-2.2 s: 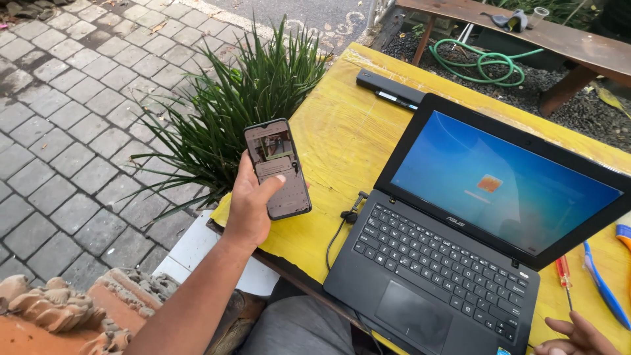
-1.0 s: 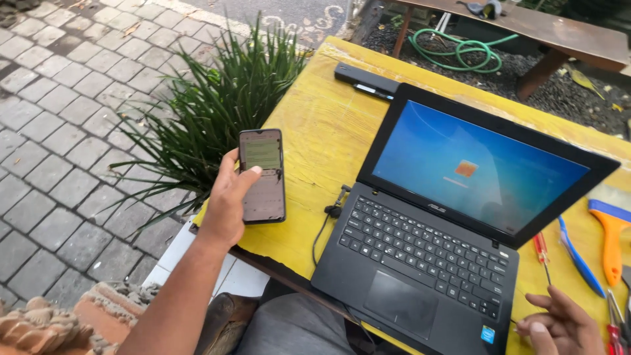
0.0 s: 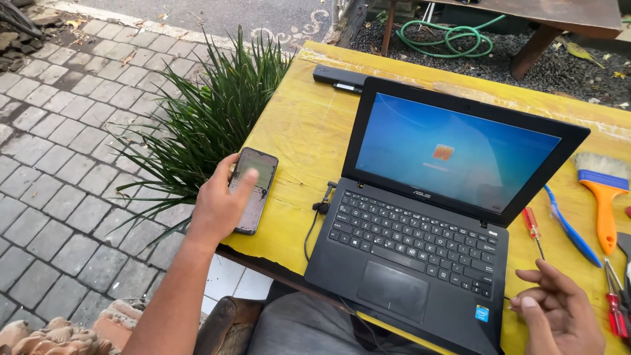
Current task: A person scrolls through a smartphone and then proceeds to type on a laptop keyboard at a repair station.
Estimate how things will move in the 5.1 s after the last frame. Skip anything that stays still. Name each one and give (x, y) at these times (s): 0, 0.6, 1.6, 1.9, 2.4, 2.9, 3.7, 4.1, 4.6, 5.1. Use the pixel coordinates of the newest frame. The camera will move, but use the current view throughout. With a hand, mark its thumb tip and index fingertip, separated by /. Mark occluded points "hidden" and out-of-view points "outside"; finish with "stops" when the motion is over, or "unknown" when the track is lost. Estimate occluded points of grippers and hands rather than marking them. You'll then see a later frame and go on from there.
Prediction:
left hand: (253, 171)/(240, 156) (272, 194)/(241, 177) (298, 232)/(281, 190) (324, 235)/(313, 191) (324, 238)/(318, 200) (324, 235)/(318, 199) (324, 221)/(321, 189) (330, 217)/(326, 186) (320, 221)/(327, 196) (340, 232)/(341, 207)
right hand: (526, 293)/(540, 264) (531, 297)/(543, 265) (528, 295)/(538, 266) (522, 294)/(536, 264) (523, 293)/(538, 263) (521, 299)/(538, 267) (522, 302)/(536, 268) (517, 304)/(532, 271) (517, 303)/(535, 270) (519, 302)/(529, 273)

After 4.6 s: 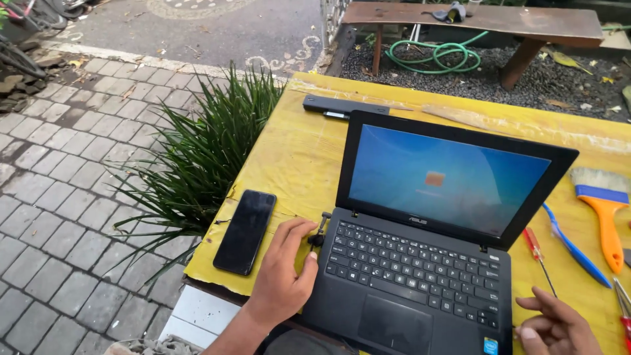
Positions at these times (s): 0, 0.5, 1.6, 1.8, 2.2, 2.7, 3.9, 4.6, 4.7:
left hand: (311, 254)/(318, 227) (331, 264)/(332, 237) (365, 345)/(376, 320) (364, 344)/(374, 322) (365, 345)/(375, 330) (363, 344)/(374, 334) (364, 347)/(371, 338) (361, 343)/(381, 332) (362, 343)/(381, 331)
right hand: (524, 327)/(539, 290) (523, 330)/(530, 298) outside/(397, 324) outside/(400, 329) outside/(401, 327) outside/(405, 342) outside/(398, 337) outside/(394, 330) outside/(392, 333)

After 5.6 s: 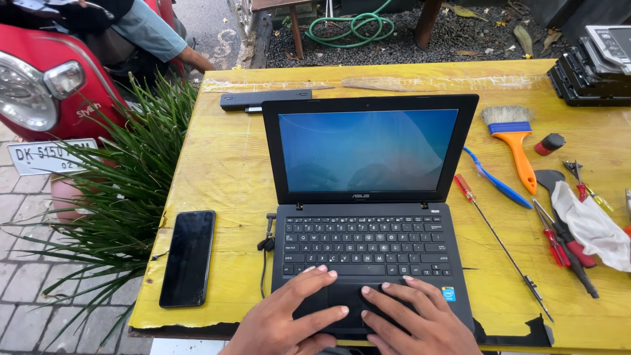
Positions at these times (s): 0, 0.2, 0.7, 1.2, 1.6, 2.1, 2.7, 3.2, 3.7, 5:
left hand: (333, 337)/(344, 309) (330, 322)/(333, 288) (297, 283)/(300, 258) (298, 280)/(299, 252) (295, 275)/(295, 245) (292, 274)/(295, 242) (293, 274)/(293, 244) (292, 274)/(293, 244) (289, 273)/(291, 241) (286, 272)/(290, 241)
right hand: (369, 334)/(364, 315) (369, 335)/(361, 308) (369, 336)/(366, 311) (369, 334)/(364, 305) (371, 334)/(363, 302) (376, 311)/(363, 300) (378, 308)/(363, 299) (379, 305)/(362, 298) stops

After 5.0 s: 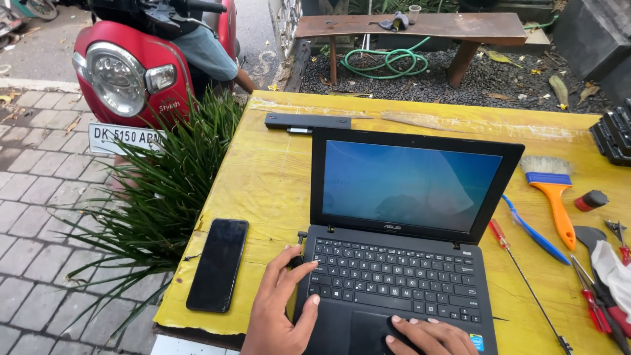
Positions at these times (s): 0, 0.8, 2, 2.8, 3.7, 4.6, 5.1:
left hand: (312, 295)/(319, 265) (316, 297)/(317, 267) (314, 296)/(318, 267) (313, 296)/(317, 267) (328, 310)/(332, 281) outside/(361, 314) outside/(361, 313)
right hand: (401, 343)/(386, 332) (401, 350)/(387, 336) (400, 348)/(385, 337) outside/(386, 336) stops

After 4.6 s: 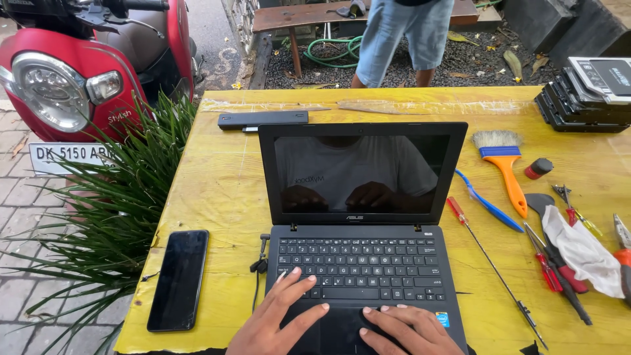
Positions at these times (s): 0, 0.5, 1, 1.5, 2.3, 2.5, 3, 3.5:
left hand: outside/(330, 306) outside/(330, 305) outside/(331, 304) outside/(329, 304) outside/(330, 305) outside/(329, 305) (328, 351)/(330, 303) (328, 351)/(329, 301)

